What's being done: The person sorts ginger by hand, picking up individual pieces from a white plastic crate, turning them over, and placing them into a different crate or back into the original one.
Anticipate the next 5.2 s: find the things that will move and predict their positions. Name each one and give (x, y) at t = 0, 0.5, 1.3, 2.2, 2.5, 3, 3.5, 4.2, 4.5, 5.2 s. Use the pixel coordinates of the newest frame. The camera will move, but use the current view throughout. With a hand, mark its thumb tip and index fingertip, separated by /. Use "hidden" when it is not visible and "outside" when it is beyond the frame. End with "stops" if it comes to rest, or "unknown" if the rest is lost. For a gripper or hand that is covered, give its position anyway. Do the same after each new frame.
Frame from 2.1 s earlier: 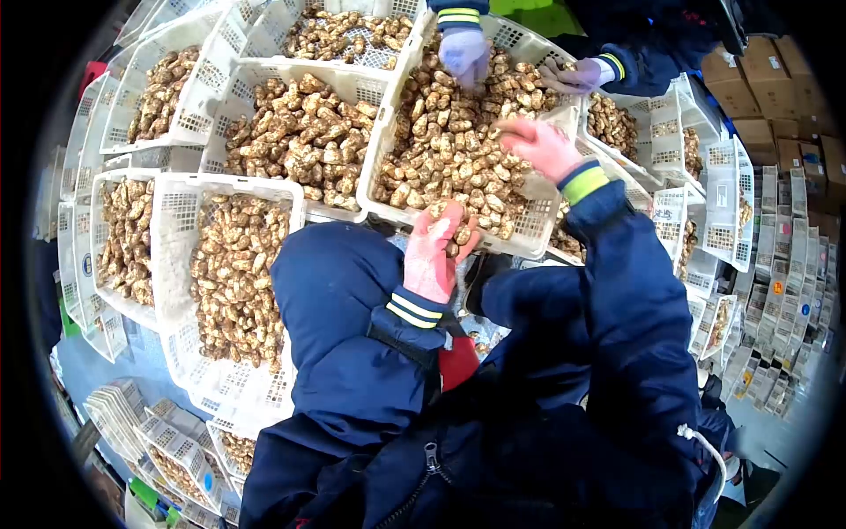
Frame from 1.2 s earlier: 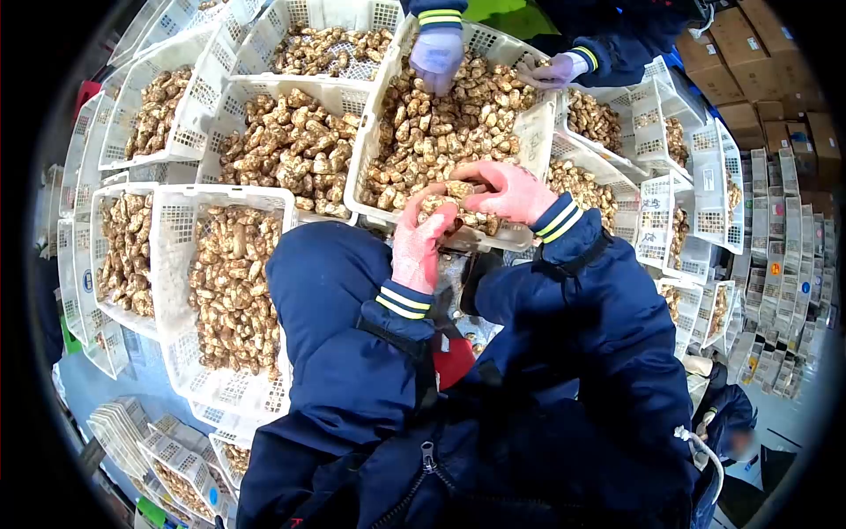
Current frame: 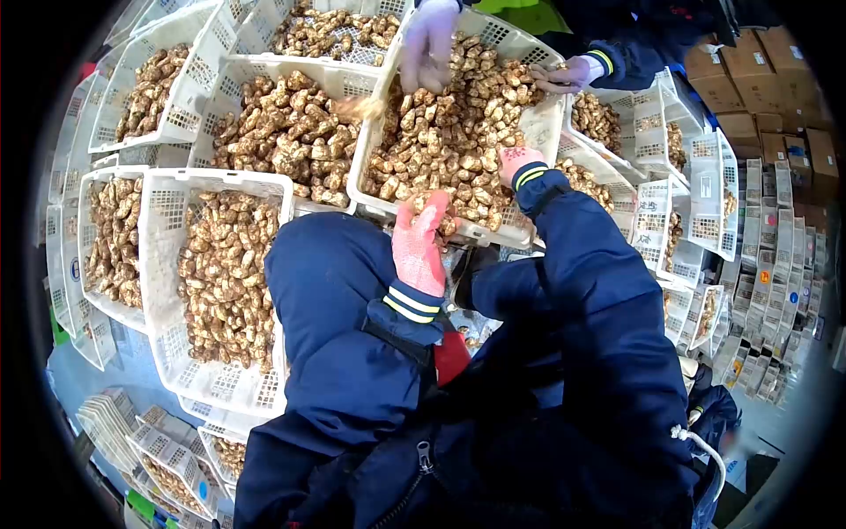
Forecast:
handful of tan ginger pieces: (438, 218) (437, 215) (432, 214) (442, 222) (456, 228) hidden hidden hidden hidden hidden
left hand: (434, 198)/(433, 195) (432, 193)/(432, 191) (429, 195)/(428, 190) (438, 194)/(435, 190) (452, 197)/(453, 194) (533, 208)/(547, 200) (420, 185)/(429, 175) (425, 180)/(439, 180) (415, 177)/(415, 170) (389, 168)/(430, 148)
right hand: (504, 161)/(506, 155) (500, 153)/(503, 151) (508, 155)/(510, 144) (557, 164)/(536, 158) (600, 153)/(577, 148) (632, 181)/(619, 164) (469, 156)/(468, 146) (470, 151)/(469, 142) (458, 125)/(448, 124) (497, 149)/(481, 121)

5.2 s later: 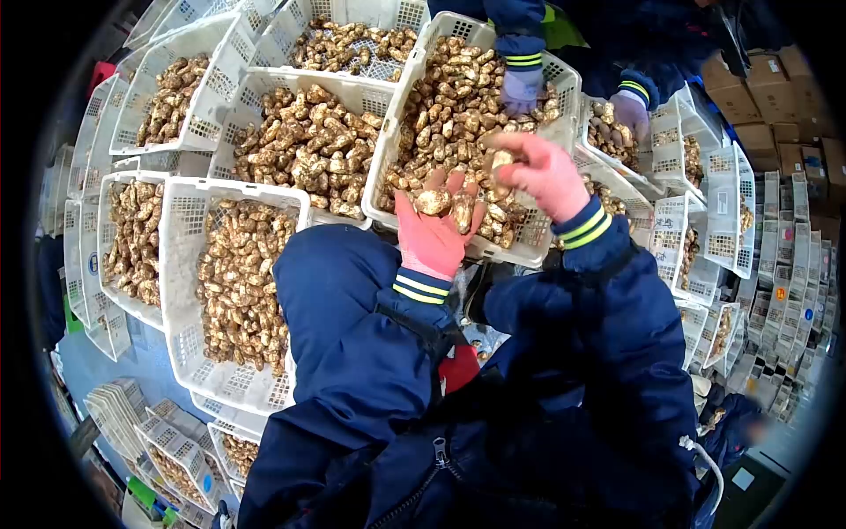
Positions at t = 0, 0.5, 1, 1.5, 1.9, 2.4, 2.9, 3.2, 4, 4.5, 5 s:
small bunch of ginger pieces: (444, 206) (465, 228) (477, 225) (482, 232) (476, 232) (423, 215) (439, 219) (446, 229) (442, 219) (444, 219) (429, 208)
stubby pale-ended ginger piece: (502, 163) (465, 199) (550, 190) (594, 225) hidden hidden hidden hidden hidden hidden hidden
thick pale ginger piece: hidden hidden hidden hidden hidden hidden (475, 144) (507, 190) (446, 235) (455, 228) (436, 224)
long pale ginger piece: hidden hidden hidden hidden hidden hidden hidden hidden (448, 132) (444, 188) (420, 189)
left hand: (401, 188)/(441, 168) (441, 188)/(476, 182) (455, 195)/(484, 195) (472, 205)/(490, 197) (479, 221)/(485, 202) (409, 200)/(409, 190) (429, 201)/(428, 190) (437, 208)/(436, 196) (423, 205)/(427, 198) (428, 194)/(441, 189) (407, 195)/(407, 188)
right hand: (504, 172)/(489, 143) (479, 213)/(453, 174) (571, 197)/(541, 157) (604, 229)/(586, 204) (626, 150)/(608, 144) (429, 153)/(443, 137) (494, 136)/(476, 113) (518, 190)/(500, 153) (436, 140)/(448, 139) (460, 195)/(449, 175) (438, 137)/(441, 126)

